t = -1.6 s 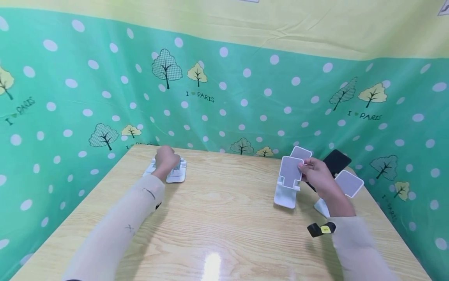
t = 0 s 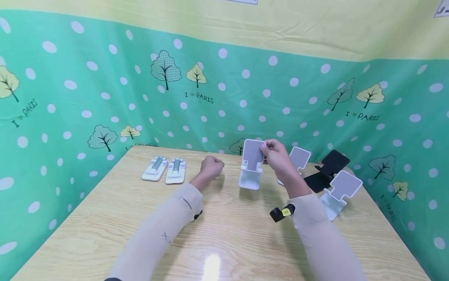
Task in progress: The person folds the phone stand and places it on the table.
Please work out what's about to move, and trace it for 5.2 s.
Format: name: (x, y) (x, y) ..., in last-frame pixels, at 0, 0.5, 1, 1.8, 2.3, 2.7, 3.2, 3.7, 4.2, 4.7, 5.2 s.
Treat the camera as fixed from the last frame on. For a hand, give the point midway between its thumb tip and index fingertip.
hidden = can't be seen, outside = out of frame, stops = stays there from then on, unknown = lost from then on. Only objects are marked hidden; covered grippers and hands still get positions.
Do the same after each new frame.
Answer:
white folding phone stand: (252, 164) (247, 156) (247, 150) (247, 151) (244, 149) stops
left hand: (217, 168) (235, 159) (237, 157) (236, 160) stops
right hand: (261, 146) (257, 138) (257, 132) (253, 130) (245, 130) stops

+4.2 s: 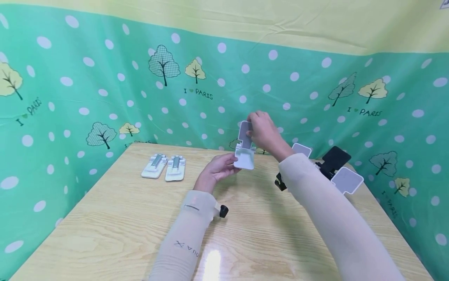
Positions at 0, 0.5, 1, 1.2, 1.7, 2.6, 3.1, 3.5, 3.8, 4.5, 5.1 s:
white folding phone stand: (245, 146) (244, 145) (243, 145) (242, 145) (242, 145) (240, 149) (238, 151) (237, 152) stops
left hand: (235, 158) (235, 158) (234, 157) (233, 157) (231, 156) (230, 156) (229, 156) (228, 155) (227, 154) (225, 152) (224, 149)
right hand: (245, 128) (245, 127) (245, 127) (247, 127) (249, 129) (245, 138) (243, 143) (243, 146) (243, 146) (242, 152) (239, 158)

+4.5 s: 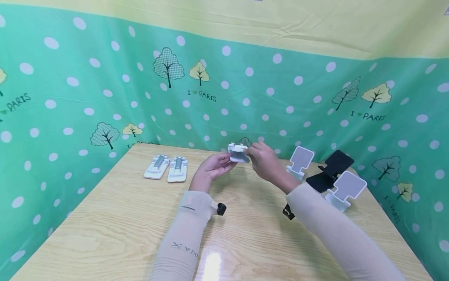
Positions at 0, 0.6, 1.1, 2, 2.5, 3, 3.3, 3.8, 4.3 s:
white folding phone stand: (238, 153) (237, 153) (237, 153) (235, 155) (233, 161) (228, 164) (221, 167) (211, 169) (205, 172)
white folding phone stand: (298, 165) (298, 165) (298, 165) (298, 165) (298, 165) (298, 165) (298, 165) (312, 170) (309, 172)
left hand: (228, 154) (227, 151) (227, 154) (226, 157) (223, 161) (220, 163) (212, 166) (200, 168) (194, 170)
right hand: (245, 155) (243, 160) (242, 162) (259, 157) (294, 149) (309, 148) (312, 151) (311, 153) (308, 154)

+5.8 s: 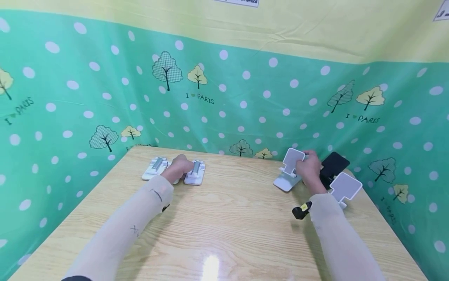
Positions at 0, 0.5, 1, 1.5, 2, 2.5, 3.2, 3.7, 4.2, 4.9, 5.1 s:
white folding phone stand: (290, 169) (283, 168) (275, 164) (267, 162) (260, 162) (255, 162) (254, 158) (254, 153) (255, 152) stops
left hand: (184, 166) (189, 164) (198, 162) (210, 165) (227, 167) (238, 167) (246, 170) (245, 163) stops
right hand: (302, 158) (294, 155) (287, 150) (278, 146) (270, 145) (265, 146) (261, 143) (261, 139) (261, 136) stops

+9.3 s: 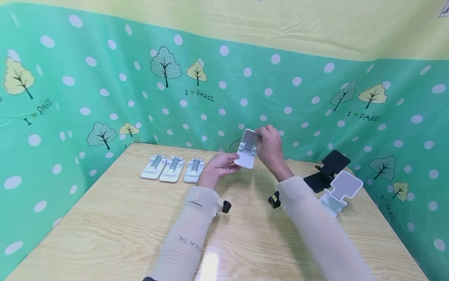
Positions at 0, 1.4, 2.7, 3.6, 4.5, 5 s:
white folding phone stand: (247, 149) (243, 152) (240, 152) stops
left hand: (237, 156) (235, 155) (227, 153) (228, 150) (228, 152) (224, 153)
right hand: (255, 136) (250, 145) (244, 154) (241, 160) (241, 162) (258, 161)

